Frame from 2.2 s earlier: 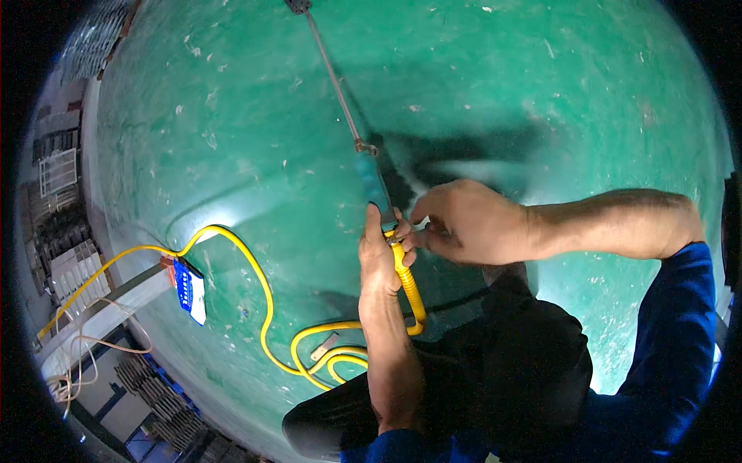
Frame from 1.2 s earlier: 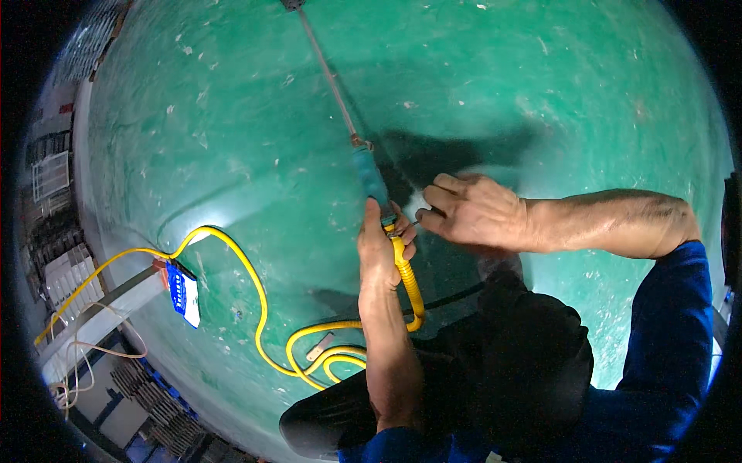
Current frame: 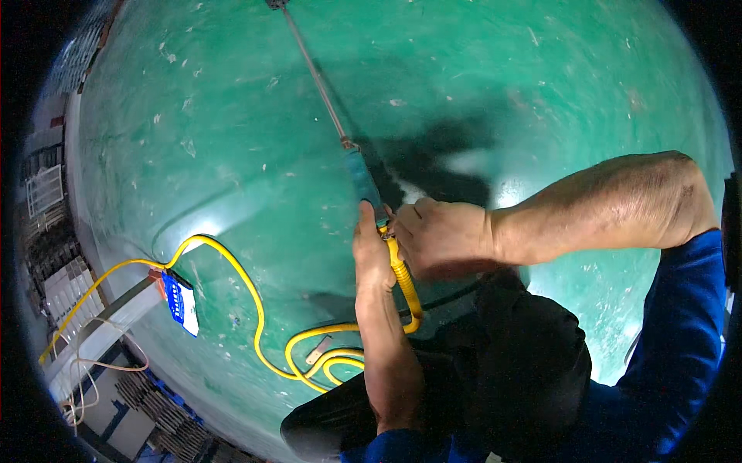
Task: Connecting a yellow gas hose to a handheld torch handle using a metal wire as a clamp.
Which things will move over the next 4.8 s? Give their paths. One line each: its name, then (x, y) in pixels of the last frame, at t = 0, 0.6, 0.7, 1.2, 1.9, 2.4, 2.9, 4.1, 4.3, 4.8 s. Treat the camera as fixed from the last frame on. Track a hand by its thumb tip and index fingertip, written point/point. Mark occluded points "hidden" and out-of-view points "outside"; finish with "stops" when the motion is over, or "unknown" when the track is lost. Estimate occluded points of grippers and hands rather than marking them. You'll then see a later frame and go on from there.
gas torch with teal handle: (361, 174) (363, 169) (366, 175) (358, 168) (377, 172) (376, 166) (380, 164) (380, 159) (378, 160) (367, 161)
yellow gas hose: (407, 288) (409, 287) (410, 288) (410, 287) (412, 287) (410, 289) (416, 289) (421, 281) (423, 285) (407, 292)
thin metal tool: (404, 181) (403, 126) (387, 135) (363, 155) (394, 165) (392, 159) (398, 156) hidden hidden hidden
small metal hose clamp: (386, 234) (388, 231) (390, 231) (384, 232) (394, 234) (393, 240) (400, 239) (401, 236) (402, 241) (387, 246)
left hand: (361, 203)/(388, 212) (361, 197)/(393, 207) (363, 198)/(395, 207) (381, 237)/(393, 234) (386, 239)/(386, 228) (384, 241)/(381, 230) (390, 245)/(387, 232) (388, 242)/(388, 229) (390, 246)/(390, 232) (372, 252)/(376, 238)
right hand: (421, 256)/(422, 238) (386, 161)/(408, 170) (363, 165)/(383, 177) (350, 186)/(359, 194) (374, 196)/(381, 196) (370, 188)/(371, 192) (373, 184)/(373, 190) (390, 201)/(391, 150) (417, 227)/(388, 149) (401, 249)/(364, 199)

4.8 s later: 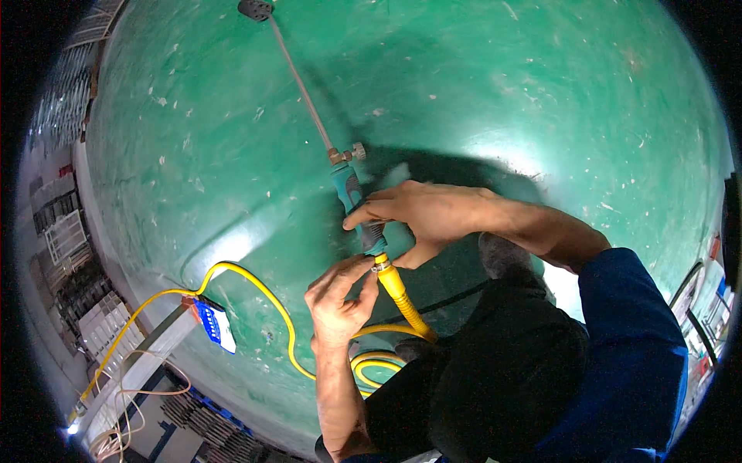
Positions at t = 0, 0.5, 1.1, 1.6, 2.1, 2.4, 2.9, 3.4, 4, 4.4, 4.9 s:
gas torch with teal handle: (348, 188) (347, 192) (339, 179) (350, 172) (356, 174) (356, 180) (356, 195) (352, 201) stops
yellow gas hose: (406, 307) (405, 308) (397, 296) (404, 294) (420, 299) (415, 307) stops
thin metal tool: hidden hidden (379, 222) (371, 184) (364, 154) (364, 159) (396, 173) (398, 206) (399, 260) stops
small metal hose clamp: (381, 265) (380, 269) (371, 251) (383, 242) (385, 243) (387, 250) (389, 257) (381, 258) stops
left hand: (369, 272)/(369, 260) (369, 274)/(370, 264) (358, 258)/(358, 253) (370, 254)/(402, 245) (377, 251)/(398, 243) (355, 248)/(396, 234) (360, 235)/(392, 233) (354, 241)/(385, 238) stops
right hand: (394, 268)/(352, 225) (395, 267)/(353, 229) (388, 252)/(345, 214) (371, 225)/(356, 185) (348, 189)/(344, 153) (349, 192)/(335, 162) (384, 187)/(380, 169) (479, 255)/(460, 234) (432, 260)/(415, 250) (426, 263)/(413, 251) (430, 260)/(429, 249)

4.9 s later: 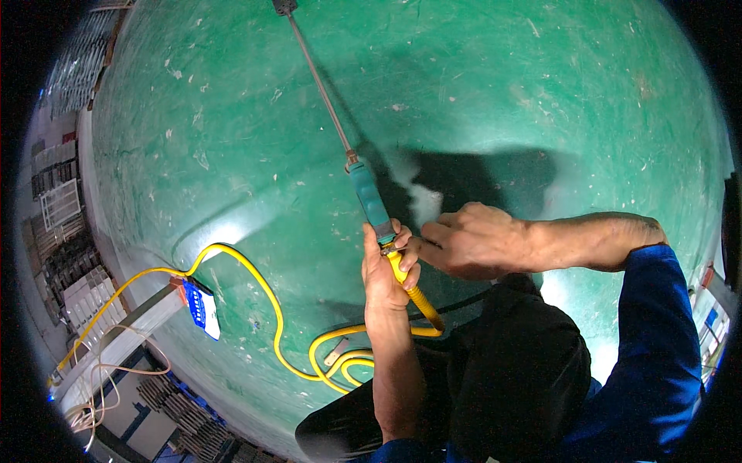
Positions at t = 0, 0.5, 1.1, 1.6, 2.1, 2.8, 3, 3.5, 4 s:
thin metal tool: (407, 249) (409, 245) (406, 244) (412, 240) (414, 236) (414, 235) (414, 235) (415, 234) (421, 237)
small metal hose clamp: (390, 249) (394, 247) (393, 246) (398, 243) (401, 242) stops
left hand: (360, 226)/(395, 229) (366, 223)/(399, 226) (364, 223)/(397, 225) (371, 221)/(402, 229) (371, 219)/(402, 229) (375, 217)/(406, 235) stops
right hand: (438, 254)/(438, 243) (429, 248)/(427, 238) (418, 250)/(427, 244) (429, 249)/(432, 239) (436, 242)/(433, 233) (434, 241)/(421, 229) (431, 240)/(430, 234) (442, 233)/(432, 227) (425, 238)/(421, 233)

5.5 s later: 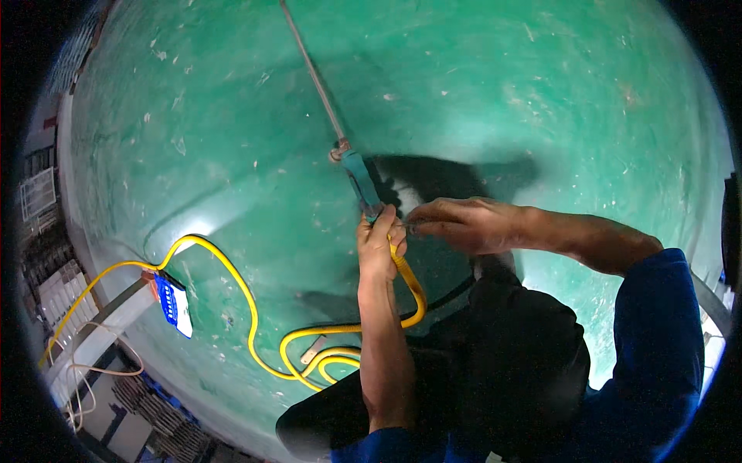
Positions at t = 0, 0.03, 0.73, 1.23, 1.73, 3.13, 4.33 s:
small metal hose clamp: hidden hidden hidden hidden hidden (372, 226) (391, 223)
left hand: (386, 205)/(389, 218) (383, 204)/(390, 217) (360, 202)/(393, 215) (356, 201)/(388, 216) (354, 200)/(384, 218) (341, 196)/(377, 207) (356, 195)/(394, 198)
right hand: (443, 234)/(416, 221) (446, 236)/(417, 225) (418, 227)/(410, 217) (416, 228)/(412, 214) (409, 213)/(417, 214) (411, 224)/(410, 211) (431, 222)/(422, 213)

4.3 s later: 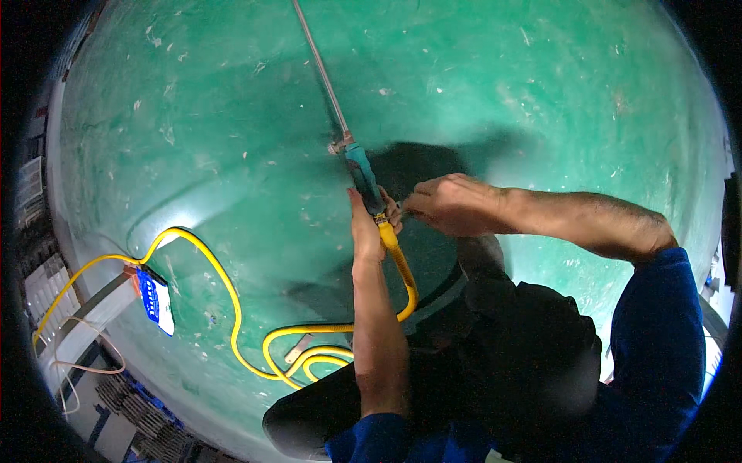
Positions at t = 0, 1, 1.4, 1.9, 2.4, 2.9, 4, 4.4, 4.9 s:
gas torch with teal handle: (359, 164) (363, 177) (367, 175) (372, 171) (373, 175) (375, 172) (363, 155) (369, 154) (363, 141)
yellow gas hose: (408, 278) (409, 282) (412, 280) (416, 279) (415, 274) (420, 274) (412, 270) (418, 267) (411, 262)
thin metal tool: (399, 212) (400, 220) (400, 220) hidden hidden hidden (404, 204) (407, 199) (407, 188)
small metal hose clamp: (381, 219) (387, 220) (386, 218) (391, 216) (393, 218) (394, 216) (389, 205) (392, 204) (385, 195)
left hand: (347, 189)/(385, 193) (376, 221)/(389, 215) (375, 216)/(392, 209) (381, 219)/(398, 212) (379, 218)/(401, 219) (383, 219)/(400, 212) (376, 204)/(394, 207) (369, 198)/(401, 203) (360, 163)/(393, 178)
right hand: (424, 216)/(415, 207) (423, 226)/(417, 217) (412, 216)/(412, 219) (419, 235)/(416, 222) (411, 238)/(418, 225) (416, 239)/(412, 228) (416, 196)/(415, 203) (424, 201)/(427, 198) (430, 189)/(419, 187)

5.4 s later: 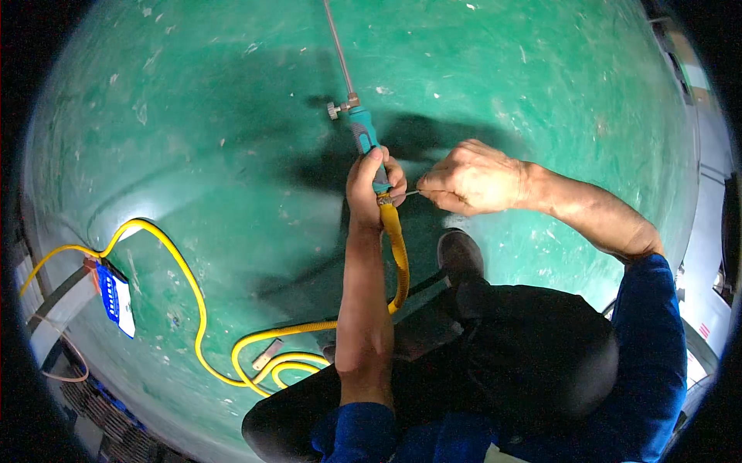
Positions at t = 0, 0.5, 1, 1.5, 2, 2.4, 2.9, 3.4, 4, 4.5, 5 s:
gas torch with teal handle: (364, 132) (364, 131) (370, 131) (374, 131) (384, 129) (376, 130) (389, 132) (394, 138) (392, 141) (405, 146) (402, 164)
yellow gas hose: (402, 265) (404, 268) (407, 272) (412, 275) (420, 277) (414, 280) (424, 277) (428, 278) (428, 281) (432, 272) (435, 280)
thin metal tool: (410, 193) (416, 198) (419, 202) (419, 199) (430, 207) (425, 208) (432, 206) (430, 215) hidden hidden hidden
small metal hose clamp: (384, 199) (387, 201) (391, 205) (396, 205) (405, 208) (398, 209) (412, 210) (413, 215) hidden hidden hidden
left hand: (374, 150)/(387, 157) (378, 150)/(387, 158) (368, 149)/(396, 159) (355, 140)/(399, 145) (373, 140)/(402, 153) (367, 141)/(394, 159) (382, 145)/(406, 160) (388, 146)/(409, 155) (389, 143)/(399, 156) (406, 151)/(415, 162) (425, 202)/(431, 183)
right hand: (436, 195)/(441, 191) (439, 204)/(436, 203) (456, 205)/(447, 201) (463, 202)/(439, 188) (468, 212)/(459, 200) (454, 209)/(462, 211) (453, 208)/(438, 204) (467, 228)/(461, 215) (436, 213)/(435, 212) (450, 208)/(455, 207) (384, 125)/(393, 128)

